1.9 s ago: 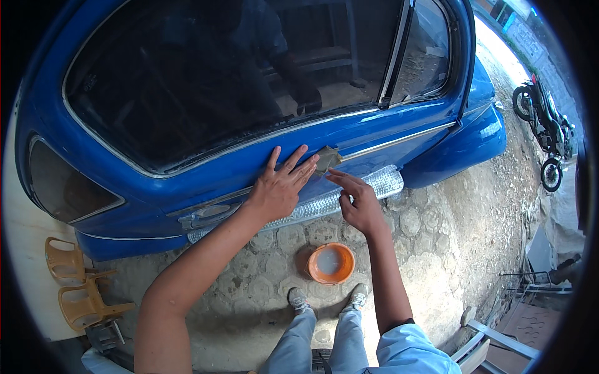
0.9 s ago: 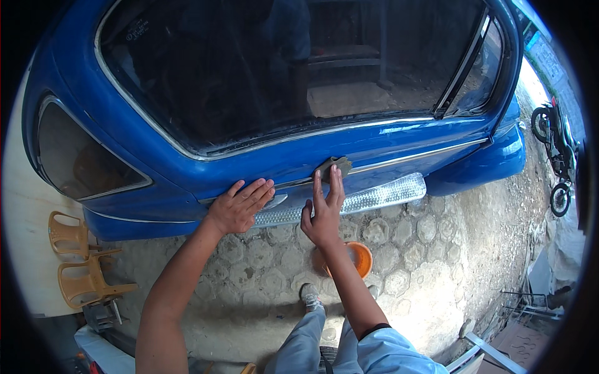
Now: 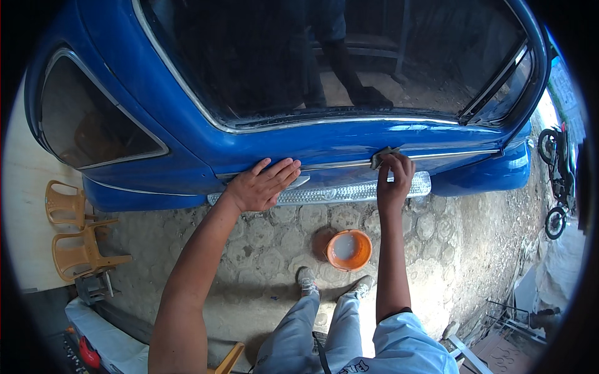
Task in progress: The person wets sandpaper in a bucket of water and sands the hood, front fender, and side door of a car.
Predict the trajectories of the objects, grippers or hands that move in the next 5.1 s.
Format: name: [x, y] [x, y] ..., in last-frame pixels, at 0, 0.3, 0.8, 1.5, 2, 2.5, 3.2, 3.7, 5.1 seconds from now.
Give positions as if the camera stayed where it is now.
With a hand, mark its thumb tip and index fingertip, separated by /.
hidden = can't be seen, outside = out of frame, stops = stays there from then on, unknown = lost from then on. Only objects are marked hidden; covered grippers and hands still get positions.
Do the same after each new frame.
folded gray sandpaper: [385, 157] [320, 164] [316, 161] [392, 129] [329, 135] [296, 139] [263, 138] [241, 138] [209, 170]
left hand: [277, 191]/[297, 170] [272, 191]/[293, 170] [274, 193]/[295, 172] [276, 195]/[297, 174] [280, 197]/[300, 174] [281, 197]/[301, 175] [376, 156]/[389, 120] [266, 165]/[251, 129] [241, 181]/[211, 162]
right hand: [381, 164]/[378, 156] [331, 175]/[327, 162] [329, 163]/[332, 162] [390, 136]/[389, 128] [342, 147]/[329, 134] [316, 147]/[304, 136] [415, 140]/[411, 108] [387, 159]/[404, 116] [385, 147]/[415, 113]

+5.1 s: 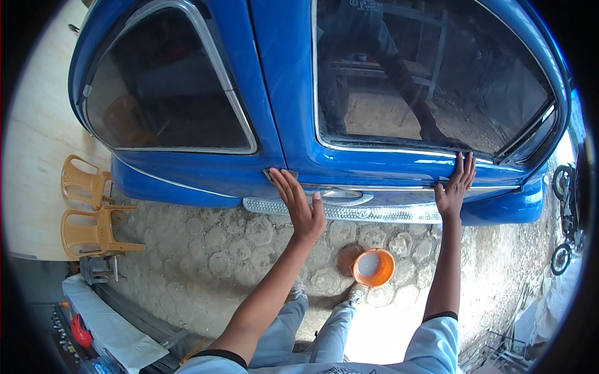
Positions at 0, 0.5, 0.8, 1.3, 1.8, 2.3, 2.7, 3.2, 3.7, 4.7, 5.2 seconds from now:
folded gray sandpaper: [281, 176] [284, 176] [337, 173] [368, 177] [372, 191] [368, 194] [375, 196] [343, 194] [332, 196] [358, 184] [369, 185]
left hand: [312, 191]/[285, 168] [304, 194]/[285, 169] [347, 203]/[344, 171] [382, 207]/[377, 176] [366, 219]/[367, 186] [357, 224]/[369, 194] [308, 219]/[321, 194] [302, 218]/[303, 196] [306, 216]/[305, 196] [288, 216]/[290, 191] [298, 207]/[296, 175]
right hand: [436, 177]/[461, 152] [438, 179]/[462, 151] [437, 178]/[460, 151] [436, 179]/[458, 151] [435, 177]/[456, 149] [400, 204]/[415, 184] [382, 193]/[389, 192] [354, 193]/[356, 194] [344, 192]/[346, 193] [364, 183]/[360, 179] [382, 182]/[379, 179]

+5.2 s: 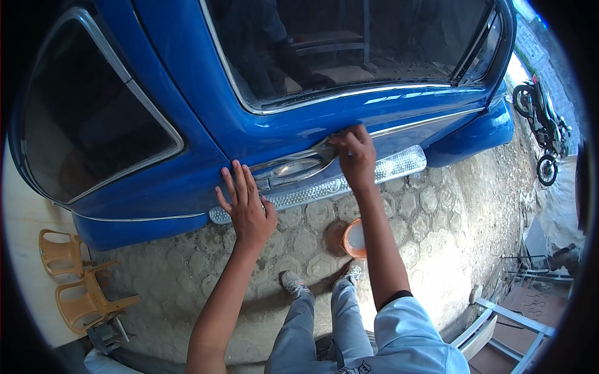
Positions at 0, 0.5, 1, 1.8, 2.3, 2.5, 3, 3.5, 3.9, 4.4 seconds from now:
folded gray sandpaper: [326, 150] [333, 149] [389, 136] [453, 129] [457, 130] [402, 136] [415, 127] [407, 130] [411, 127] [395, 138]
left hand: [259, 199]/[243, 164] [304, 187]/[297, 149] [378, 139]/[399, 109] [374, 146]/[399, 129] [378, 145]/[400, 127] [372, 144]/[394, 125] [383, 145]/[398, 125] [393, 145]/[407, 122] [248, 191]/[272, 167] [264, 190]/[278, 166]
right hand: [340, 142]/[335, 139] [350, 145]/[347, 142] [399, 130]/[401, 127] [456, 128]/[457, 128] [455, 127]/[455, 127] [412, 136]/[415, 133] [420, 127]/[423, 120] [411, 125]/[413, 122] [406, 126]/[405, 120] [392, 138]/[390, 131]

